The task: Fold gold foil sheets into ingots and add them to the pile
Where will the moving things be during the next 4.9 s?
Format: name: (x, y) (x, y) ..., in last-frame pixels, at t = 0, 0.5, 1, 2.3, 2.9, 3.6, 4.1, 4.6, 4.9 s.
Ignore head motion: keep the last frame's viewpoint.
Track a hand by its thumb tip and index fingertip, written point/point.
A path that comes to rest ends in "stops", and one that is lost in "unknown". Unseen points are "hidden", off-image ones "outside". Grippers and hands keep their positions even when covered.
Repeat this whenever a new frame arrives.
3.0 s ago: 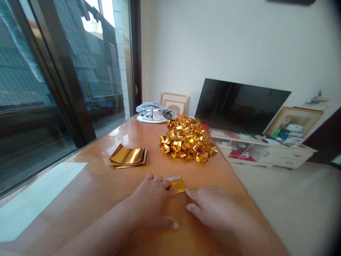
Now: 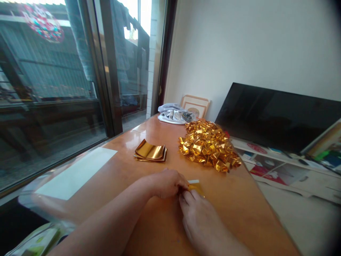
gold foil sheet: (189, 188) (190, 185) (191, 189) (189, 189) (190, 190) (192, 189) (193, 191) (193, 180) (191, 177)
right hand: (186, 208)/(176, 195) (193, 205)/(182, 201) (203, 190)/(200, 196) (202, 189)/(200, 186) (205, 190)/(201, 187) (203, 181)/(202, 172) (203, 180)/(203, 172) (206, 186)/(199, 174) (191, 189)/(188, 183)

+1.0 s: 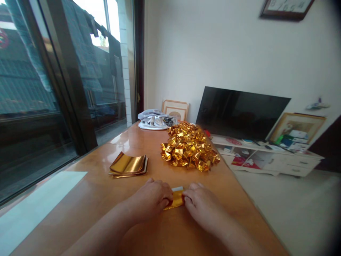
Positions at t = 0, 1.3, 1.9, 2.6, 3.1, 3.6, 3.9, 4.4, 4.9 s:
gold foil sheet: (175, 198) (174, 199) (175, 200) (176, 199) (177, 200) (175, 189) (173, 186) (173, 188) (173, 190)
right hand: (187, 196)/(185, 204) (187, 196)/(184, 193) (189, 196)/(186, 194) (186, 187)/(185, 178) (187, 186)/(186, 177) (189, 192)/(181, 181) (175, 199)/(171, 194) (173, 202)/(170, 204) (176, 207)/(173, 207)

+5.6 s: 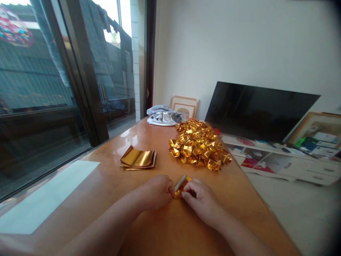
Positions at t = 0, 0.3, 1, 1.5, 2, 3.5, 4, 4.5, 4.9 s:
left hand: (168, 197)/(175, 201) (168, 196)/(172, 202) (173, 191)/(170, 199) (174, 190)/(170, 197) (176, 192)/(172, 195) (174, 193)/(178, 193) (174, 192)/(179, 194) (173, 193)/(178, 194) (171, 193)/(178, 195)
right hand: (185, 194)/(187, 198) (184, 192)/(187, 197) (183, 191)/(187, 194) (183, 190)/(187, 194) (182, 190)/(187, 193) (192, 192)/(197, 192) (192, 194)/(192, 197) (187, 197)/(187, 199) (184, 196)/(186, 199)

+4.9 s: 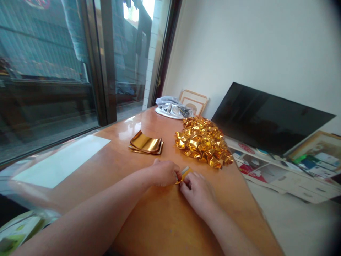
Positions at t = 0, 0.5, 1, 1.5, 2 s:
left hand: (174, 179)/(180, 182) (175, 179)/(180, 183) (176, 176)/(179, 182) (178, 178)/(179, 180) (176, 177)/(175, 176)
right hand: (185, 184)/(187, 186) (183, 184)/(187, 186) (178, 183)/(186, 186) (199, 172)/(198, 178) (197, 174)/(194, 170)

